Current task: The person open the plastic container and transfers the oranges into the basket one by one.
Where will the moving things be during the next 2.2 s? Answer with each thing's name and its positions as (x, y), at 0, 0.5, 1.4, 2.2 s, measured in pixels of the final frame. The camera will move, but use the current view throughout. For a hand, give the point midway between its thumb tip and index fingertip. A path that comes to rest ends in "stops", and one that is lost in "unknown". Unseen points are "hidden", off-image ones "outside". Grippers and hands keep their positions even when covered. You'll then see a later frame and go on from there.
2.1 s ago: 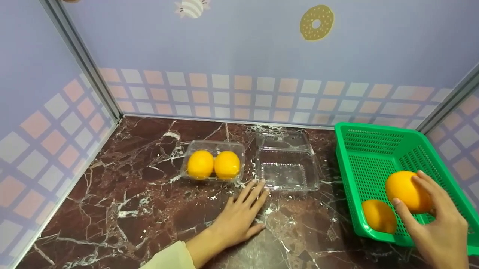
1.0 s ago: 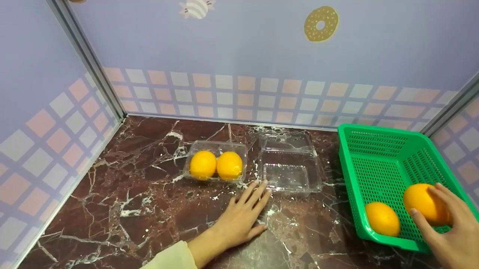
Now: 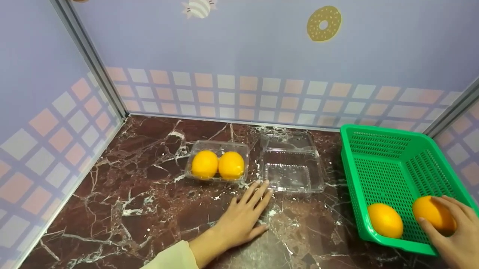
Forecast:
right hand: (428, 206) (425, 208) (423, 212) (422, 215)

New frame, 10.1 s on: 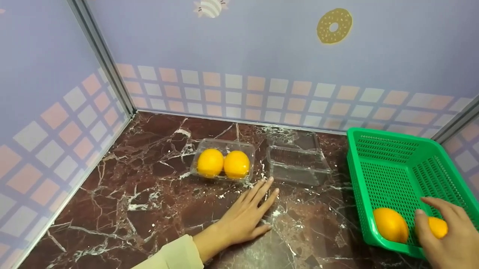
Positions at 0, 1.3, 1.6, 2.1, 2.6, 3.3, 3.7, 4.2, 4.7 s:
empty clear plastic container: (298, 160) (298, 160) (298, 160) (298, 158) (303, 159) (308, 160) stops
right hand: (419, 201) (311, 185) (306, 179) (303, 183) (307, 191) (307, 190) (292, 197) (269, 201) (264, 201)

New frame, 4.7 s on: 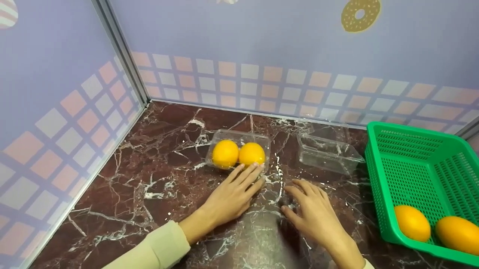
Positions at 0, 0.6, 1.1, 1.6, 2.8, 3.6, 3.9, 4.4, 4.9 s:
left hand: (255, 185) (246, 187) (249, 187) (249, 185) (253, 171) (255, 169) stops
right hand: (280, 194) (278, 195) (265, 188) (264, 181) (264, 171) (261, 171) (258, 171) (260, 169) (263, 170)

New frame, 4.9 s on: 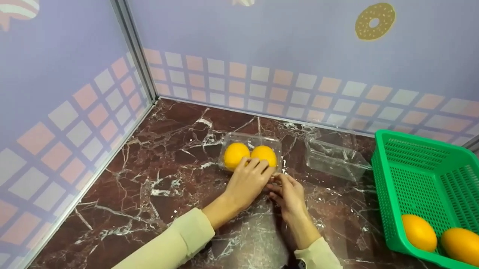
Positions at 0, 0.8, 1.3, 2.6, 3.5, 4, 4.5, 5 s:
clear plastic container with two oranges: (251, 153) (257, 155) (266, 157) (270, 157) stops
left hand: (266, 169) (242, 166) (242, 165) (243, 166) (243, 168) (243, 164) stops
right hand: (271, 173) (277, 174) (287, 177) (247, 173) (239, 169) (240, 166) (242, 171) (241, 170)

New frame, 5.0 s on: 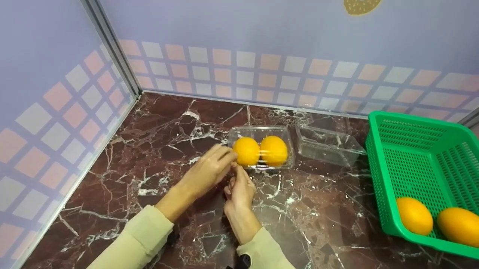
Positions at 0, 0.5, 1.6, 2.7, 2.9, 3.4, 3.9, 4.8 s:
left hand: (233, 156) (227, 143) (229, 162) (233, 172) (236, 176) (244, 182) (246, 184) (247, 189)
right hand: (230, 164) (227, 161) (243, 170) (287, 164) (283, 161) (267, 154) (262, 145) (263, 145)

